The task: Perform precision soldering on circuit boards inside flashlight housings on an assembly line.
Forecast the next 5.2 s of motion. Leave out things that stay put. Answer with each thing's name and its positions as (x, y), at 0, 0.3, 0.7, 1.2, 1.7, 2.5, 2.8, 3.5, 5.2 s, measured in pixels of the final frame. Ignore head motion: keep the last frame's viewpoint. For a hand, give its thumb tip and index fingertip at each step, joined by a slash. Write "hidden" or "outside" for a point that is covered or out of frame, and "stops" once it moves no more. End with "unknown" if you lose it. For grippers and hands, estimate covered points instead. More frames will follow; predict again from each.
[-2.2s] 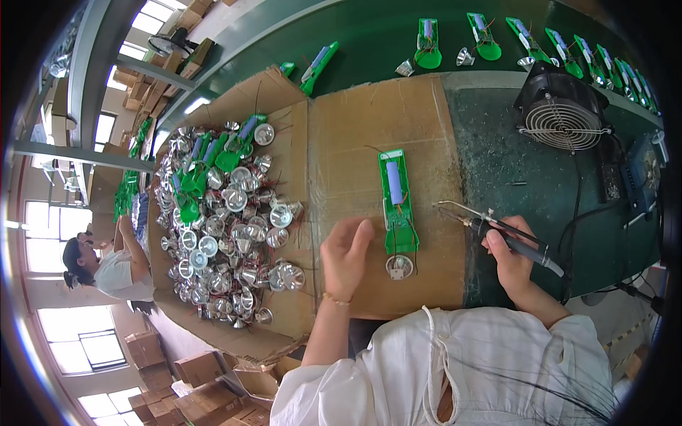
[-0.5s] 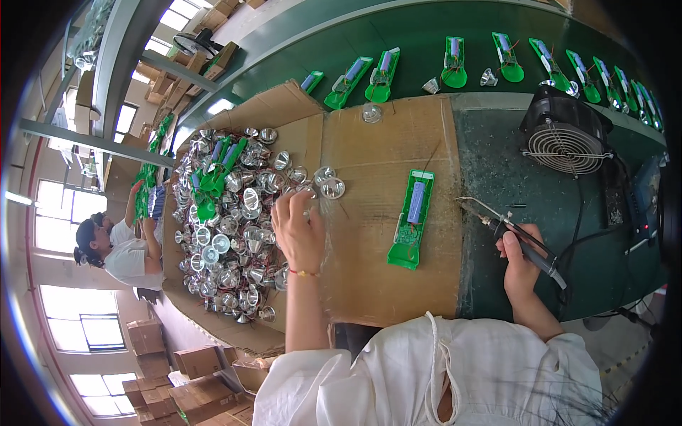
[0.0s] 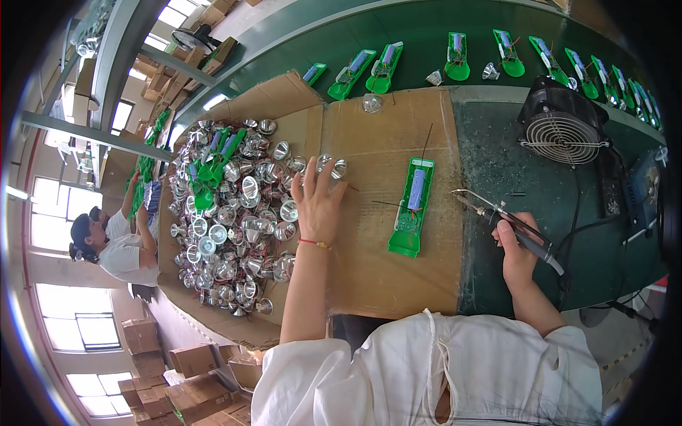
soldering iron with solder feeder: (522, 235) (521, 234) (513, 262) (490, 266) (486, 260) (492, 261) (495, 266) (497, 271) (521, 237)
green flashlight housing: (352, 75) (352, 75) (352, 75) (352, 75) (352, 75) (352, 75) (352, 75) (352, 75) (406, 196)
silver reflector cup: (337, 168) (325, 170) (376, 261) (378, 248) (378, 244) (382, 243) (382, 244) (387, 245) (412, 91)
left hand: (338, 191)/(341, 186) (348, 182)/(349, 177) (377, 235)/(376, 234) (399, 237)/(396, 239) (398, 233)/(394, 236) (398, 234)/(393, 237) (404, 237)/(399, 239) (404, 238)/(398, 240) (413, 225)/(386, 211)
right hand: (502, 221)/(503, 217) (501, 218)/(501, 217) (488, 251)/(494, 244) (459, 254)/(468, 250) (457, 248)/(465, 244) (466, 250)/(470, 246) (467, 254)/(473, 251) (470, 260)/(478, 252) (506, 220)/(509, 220)

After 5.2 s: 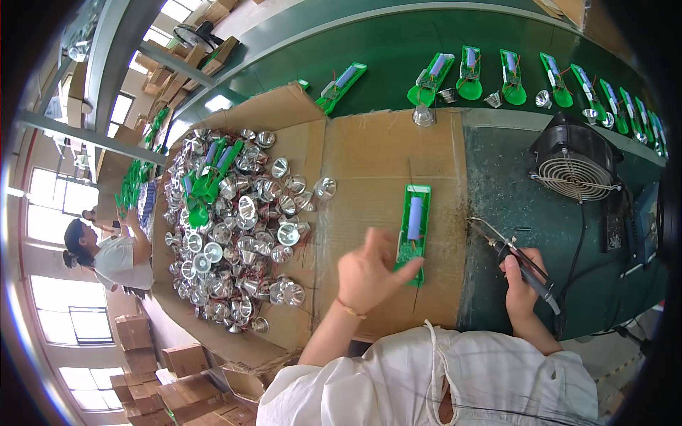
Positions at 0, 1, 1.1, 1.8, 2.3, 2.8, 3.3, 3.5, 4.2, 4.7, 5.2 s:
soldering iron with solder feeder: (522, 273) (523, 276) (526, 276) (496, 301) (488, 295) (496, 294) (500, 298) (494, 300) (500, 300) (527, 275) (526, 277)
green flashlight housing: (412, 234) (416, 241) (416, 241) (416, 241) (416, 241) (416, 241) (416, 241) (416, 241) (416, 241) (424, 229) (445, 86)
green flashlight housing: (341, 87) (341, 87) (341, 87) (341, 87) (341, 87) (341, 87) (341, 87) (341, 87) (341, 87) (341, 87) (389, 75)
silver reflector cup: hidden hidden hidden (381, 296) (384, 297) (387, 298) (390, 299) (395, 303) (395, 303) (406, 292) (418, 107)
left hand: (416, 256)/(389, 239) (315, 153)/(303, 159) (317, 148)/(306, 154) (390, 267)/(389, 270) (403, 264)/(397, 268) (399, 263)/(395, 268) (400, 281)/(398, 275) (404, 272)/(400, 268) (403, 269)/(399, 268) (396, 253)/(393, 257) (375, 100)/(358, 88)
right hand: (509, 255)/(512, 254) (505, 258)/(509, 254) (505, 259)/(510, 255) (470, 292)/(478, 281) (459, 282)/(466, 278) (469, 282)/(475, 277) (473, 284)/(478, 280) (466, 288)/(473, 283) (475, 285)/(481, 280) (507, 260)/(512, 256) (502, 258)/(508, 256)

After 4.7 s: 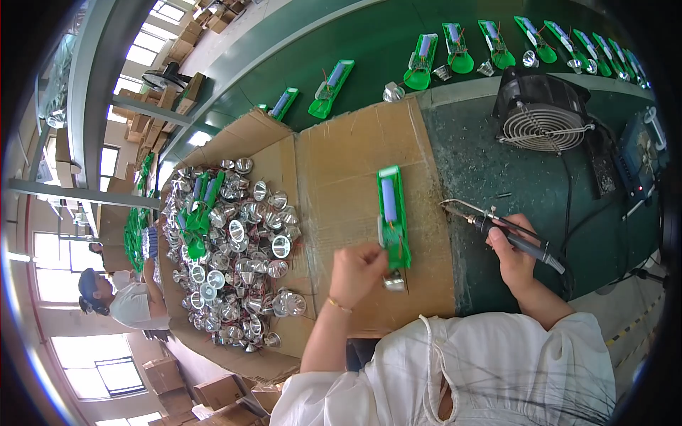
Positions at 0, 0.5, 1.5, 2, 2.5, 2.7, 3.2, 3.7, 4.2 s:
soldering iron with solder feeder: (516, 240) (516, 241) (516, 232) (489, 273) (475, 276) (479, 272) (487, 272) (478, 271) (482, 264)
green flashlight housing: (393, 217) (380, 77) stops
green flashlight housing: (331, 88) (336, 83) (391, 229) stops
silver reflector cup: (394, 282) (364, 103) stops
silver reflector cup: hidden hidden hidden (379, 289) (386, 290) (385, 290) (356, 98) stops
left hand: (380, 246)/(380, 251) (333, 106)/(315, 99) (298, 243)/(294, 240) (378, 261)/(373, 258) (390, 259)/(383, 259) (390, 260)/(383, 259) (372, 256)/(364, 255) (386, 258)/(381, 262) (390, 257)/(383, 263)
right hand: (491, 229)/(496, 224) (487, 228)/(493, 224) (492, 218)/(494, 214) (458, 269)/(465, 259) (443, 270)/(452, 264) (447, 266)/(455, 261) (454, 264)/(462, 258) (444, 266)/(451, 258) (450, 259)/(455, 253)

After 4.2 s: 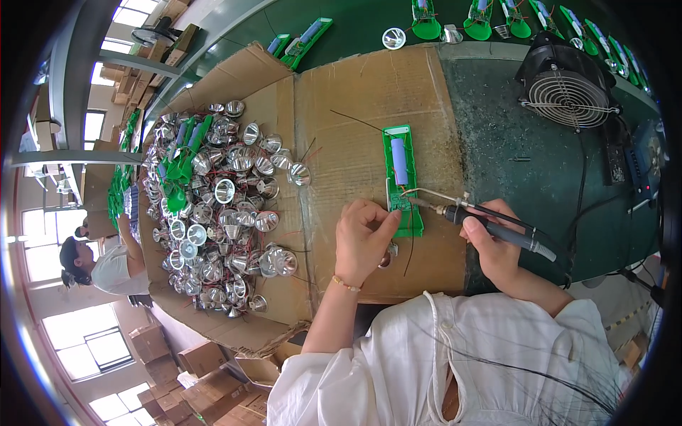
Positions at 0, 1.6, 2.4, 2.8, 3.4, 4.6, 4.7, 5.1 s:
soldering iron with solder feeder: (501, 229) (524, 212) (524, 217) (488, 232) (482, 220) (504, 228) (511, 225) (518, 213)
green flashlight housing: (307, 43) (341, 74) (389, 177) stops
left hand: (397, 214)/(388, 220) (337, 98)/(319, 67) (367, 198)/(361, 201) (381, 212)/(375, 214) (381, 211)/(377, 214) (386, 212)/(379, 214) (386, 212)/(378, 214) (354, 145)/(343, 141)
right hand: (467, 220)/(471, 215) (491, 195)/(496, 189) (489, 201)/(494, 196) (453, 223)/(462, 214) (448, 211)/(453, 206) (471, 214)/(475, 206) (477, 210)/(481, 203) (488, 196)/(490, 192)

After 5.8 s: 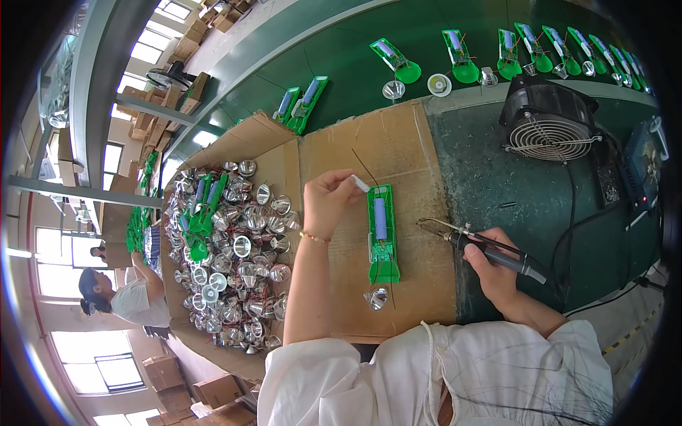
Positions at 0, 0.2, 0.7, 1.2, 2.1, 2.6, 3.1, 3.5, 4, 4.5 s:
soldering iron with solder feeder: (497, 255) (496, 254) (498, 256) (504, 251) (511, 245) (506, 242) (507, 252) (467, 272) (465, 265) (476, 268)
green flashlight housing: (382, 233) (382, 233) (382, 233) (374, 204) (360, 86) stops
green flashlight housing: (308, 103) (308, 103) (308, 103) (308, 103) (334, 150) (383, 226) stops
silver reflector cup: (376, 299) (376, 299) (376, 299) (387, 275) (372, 106) stops
small white plastic strip: (360, 183) (374, 188) (389, 186) (374, 162) hidden hidden hidden hidden hidden hidden
left hand: (353, 178)/(355, 175) (364, 183)/(364, 183) (375, 182)/(365, 189) (393, 238)/(366, 190) (347, 177)/(339, 184) (311, 211)/(291, 217) (351, 257)/(344, 242) (372, 256)/(369, 260) stops
right hand: (467, 245)/(473, 239) (467, 245)/(472, 240) (469, 245)/(474, 241) (475, 237)/(479, 235) (481, 233)/(484, 230) (480, 228)/(482, 225) (477, 239)/(480, 235) (434, 268)/(442, 261) (432, 259)/(439, 256) (443, 261)/(451, 255)

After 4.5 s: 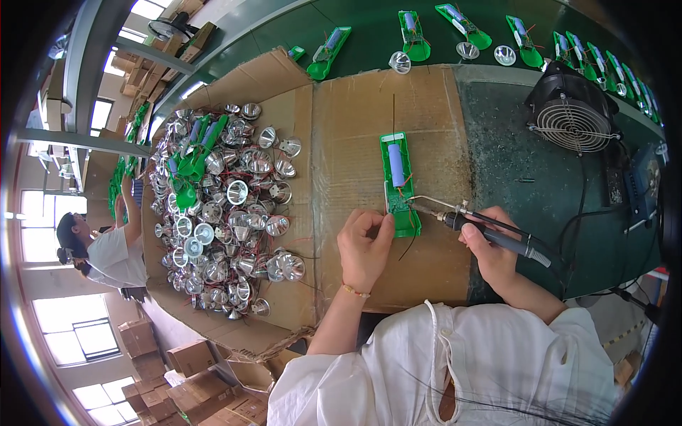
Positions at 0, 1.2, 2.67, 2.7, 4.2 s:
soldering iron with solder feeder: (497, 236) (514, 239) (535, 233) stops
silver reflector cup: (373, 231) hidden (397, 59) stops
small white plastic strip: hidden hidden (416, 8) (417, 9) (442, 17)
left hand: (389, 215)/(383, 221) (407, 226)/(402, 227) (413, 10)/(412, 8) (411, 10)/(411, 8) (439, 13)/(434, 13)
right hand: (465, 225)/(472, 220) (483, 223)/(487, 218) (504, 223)/(513, 213) stops

